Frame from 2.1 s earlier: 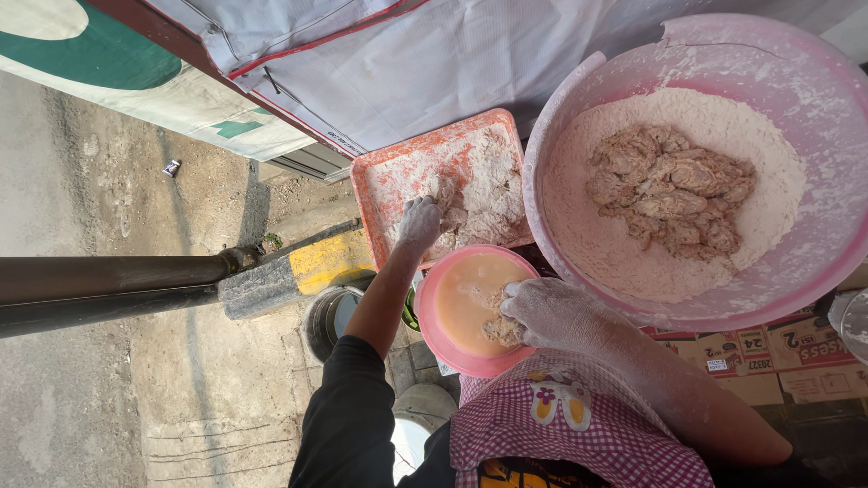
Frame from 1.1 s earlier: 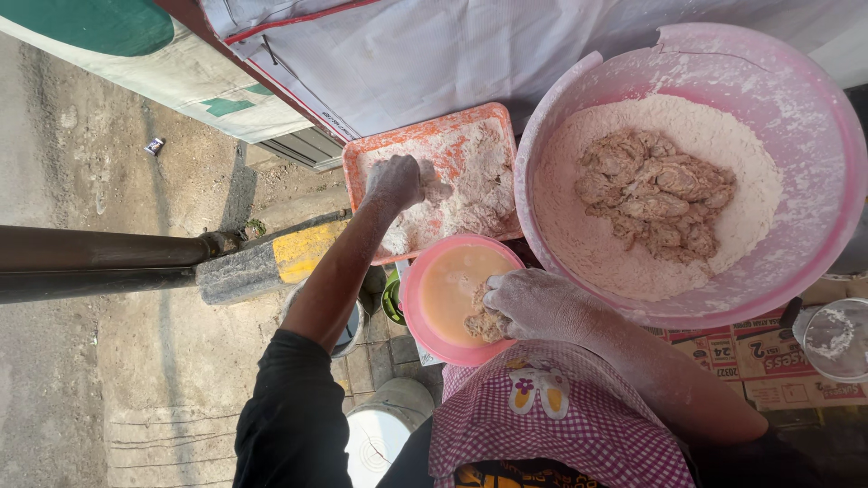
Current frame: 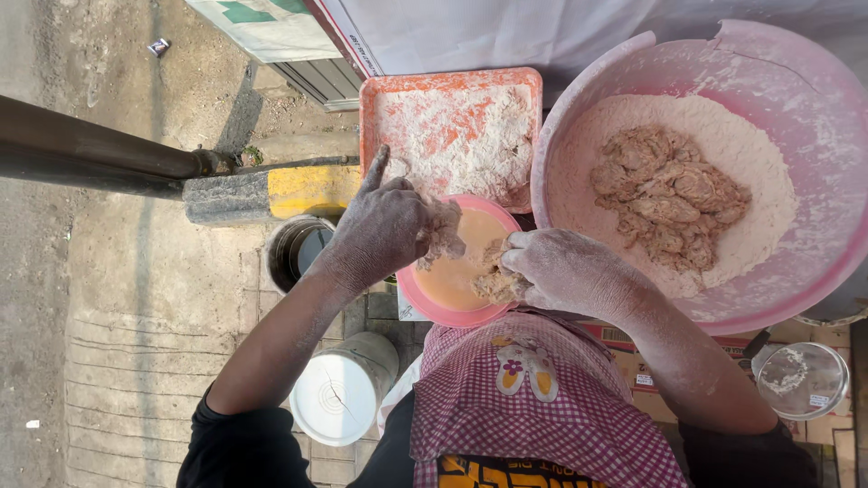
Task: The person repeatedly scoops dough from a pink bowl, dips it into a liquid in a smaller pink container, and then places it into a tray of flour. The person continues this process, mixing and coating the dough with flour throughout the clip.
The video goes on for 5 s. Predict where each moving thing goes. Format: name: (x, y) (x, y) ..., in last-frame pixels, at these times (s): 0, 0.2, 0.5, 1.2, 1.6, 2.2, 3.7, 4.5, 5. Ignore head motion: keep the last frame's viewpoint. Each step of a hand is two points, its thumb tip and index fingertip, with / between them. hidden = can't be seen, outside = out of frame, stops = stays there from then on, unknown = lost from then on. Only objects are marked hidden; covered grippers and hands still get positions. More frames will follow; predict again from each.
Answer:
flour-coated dough piece: (442, 230) (453, 269) (451, 266) (447, 260) (434, 268) (435, 268) (450, 273) (451, 268) (453, 266)
large flour-coated dough clump: hidden hidden hidden hidden hidden hidden (481, 113) (468, 142) (468, 104)
left hand: (421, 236)/(414, 236) (440, 260)/(433, 256) (450, 258)/(445, 259) (439, 278)/(431, 265) (433, 287)/(423, 273) (432, 288)/(425, 271) (450, 290)/(442, 284) (452, 294)/(447, 282) (453, 293)/(451, 277)
right hand: (527, 296)/(517, 270) (525, 292)/(516, 266) (524, 295)/(512, 264) (522, 298)/(507, 270) (516, 304)/(502, 284) (527, 293)/(513, 275) (485, 125)/(481, 97) (490, 124)/(481, 120) (473, 111)/(462, 97)

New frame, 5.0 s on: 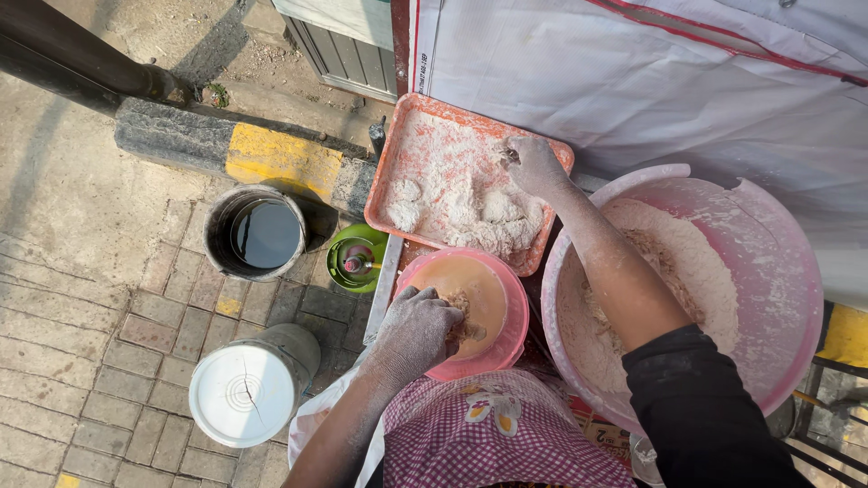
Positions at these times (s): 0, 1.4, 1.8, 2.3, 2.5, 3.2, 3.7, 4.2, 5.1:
large flour-coated dough clump: (505, 160) (514, 206) (500, 197) (493, 157) (488, 153) (487, 192) (518, 180) (502, 207) (495, 193)
right hand: (508, 169)/(501, 151) (526, 220)/(526, 206) (489, 197)/(512, 178) (498, 151)/(507, 144) (484, 160)/(484, 153) (494, 196)/(507, 173) (523, 171)/(532, 152) (515, 228)/(509, 215) (500, 206)/(504, 177)

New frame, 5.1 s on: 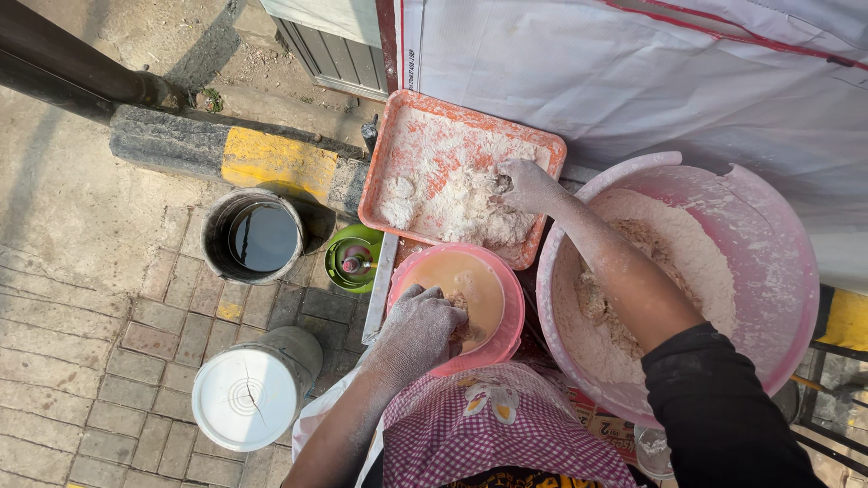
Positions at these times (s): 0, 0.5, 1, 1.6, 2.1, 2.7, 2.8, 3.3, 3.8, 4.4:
flour-coated dough piece: (458, 317) (459, 315) (459, 316) (454, 317) (448, 312) (434, 296) (435, 299) (437, 303) (433, 296) (442, 288)
large flour-coated dough clump: (488, 190) (515, 167) (508, 158) (509, 162) (543, 192) (481, 310) (474, 302) (467, 301) (486, 318) (478, 321)
left hand: (455, 348)/(455, 332) (455, 348)/(458, 332) (450, 348)/(456, 332) (447, 345)/(452, 329) (442, 328)/(443, 314) (425, 317)/(426, 302) (426, 319)/(428, 303) (423, 322)/(427, 306) (419, 315)/(423, 297) (426, 296)/(430, 278)
right hand: (493, 202)/(496, 174) (525, 156)/(523, 151) (487, 165)/(490, 157) (522, 184)/(515, 162) (544, 213)/(547, 187) (505, 328)/(499, 315) (494, 320)/(488, 312) (474, 311)/(475, 303) (501, 355)/(504, 328) (480, 358)/(483, 336)

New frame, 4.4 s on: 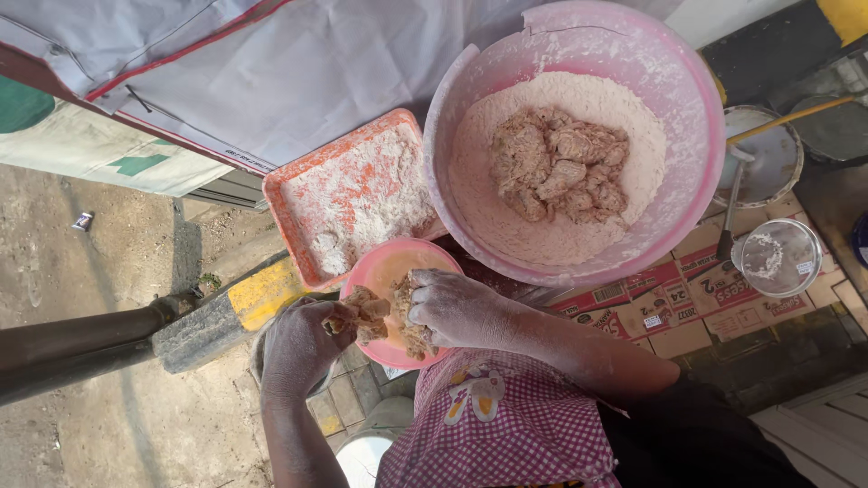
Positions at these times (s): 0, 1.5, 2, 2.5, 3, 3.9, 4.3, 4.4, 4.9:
large flour-coated dough clump: (411, 314) (432, 328) (428, 322) (428, 324) (432, 322) (430, 321) (428, 323) (426, 326) (425, 330)
flour-coated dough piece: hidden (417, 219) (400, 207) (390, 189) (406, 194) (386, 198) (384, 221) (375, 225) (299, 204)
left hand: (353, 331)/(349, 316) (420, 239)/(414, 207) (395, 202)/(382, 183) (378, 189)/(369, 165) (417, 214)/(420, 198) (408, 224)/(397, 218) (382, 213)/(383, 214) (370, 216)/(372, 213) (325, 220)/(325, 204)
right hand: (437, 340)/(424, 322) (443, 358)/(433, 332) (438, 350)/(436, 328) (442, 350)/(437, 329) (446, 353)/(435, 327) (445, 350)/(437, 327) (443, 350)/(434, 329) (442, 351)/(434, 332) (438, 356)/(432, 336)

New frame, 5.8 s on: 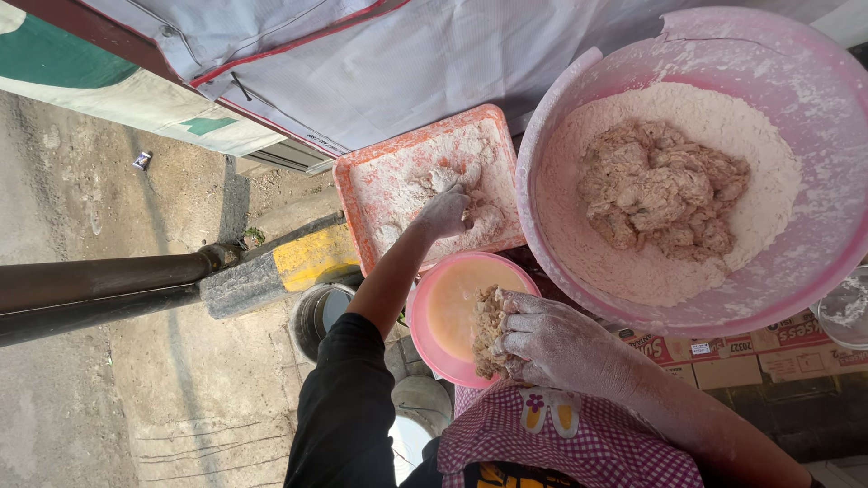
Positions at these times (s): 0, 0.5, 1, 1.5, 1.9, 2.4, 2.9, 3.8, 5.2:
large flour-coated dough clump: (494, 333) (485, 332) (483, 318) (673, 178) (639, 170) stops
flour-coated dough piece: (458, 190) (457, 198) (434, 184) (403, 167) (432, 191) (443, 156) (447, 179) (481, 314) (462, 302)
left hand: (468, 223)/(466, 208) (462, 218)/(454, 204) (437, 191)/(427, 169) (402, 186)/(377, 161) (429, 197)/(420, 169) (436, 166)/(429, 143) (435, 181)/(429, 161) (467, 317)/(477, 273) (466, 323)/(445, 274)
right hand: (516, 379)/(504, 348) (508, 378)/(501, 351) (509, 361)/(504, 334) (754, 212)/(756, 171) (750, 256)/(759, 224) (770, 256)/(777, 228) (746, 251)/(758, 227) (718, 255)/(736, 232) (649, 230)/(650, 190)

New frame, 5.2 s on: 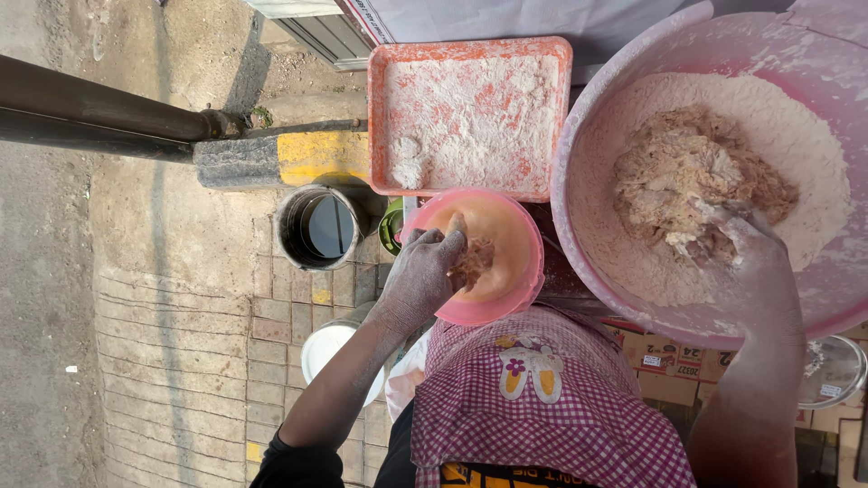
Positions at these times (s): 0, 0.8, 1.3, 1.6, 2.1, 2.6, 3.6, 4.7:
flour-coated dough piece: (469, 258) (450, 268) (465, 249) (459, 247) (454, 243) (442, 247) (449, 258) (450, 254)
small flour-coated dough lump: hidden (435, 174) (459, 138) (455, 142) (433, 138) (453, 109) hidden (515, 255)
left hand: (466, 280)/(461, 224) (475, 300)/(467, 278) (479, 284)/(476, 263) (479, 286)/(471, 267) (474, 281)/(469, 261) (463, 280)/(457, 256) (457, 284)/(432, 254) (439, 276)/(410, 255)
right hand: (684, 247)/(702, 207) (444, 176)/(431, 159) (479, 138)/(458, 113) (463, 147)/(457, 125) (445, 141)/(433, 120) (465, 128)/(463, 102) (500, 235)/(499, 227) (518, 278)/(522, 252)

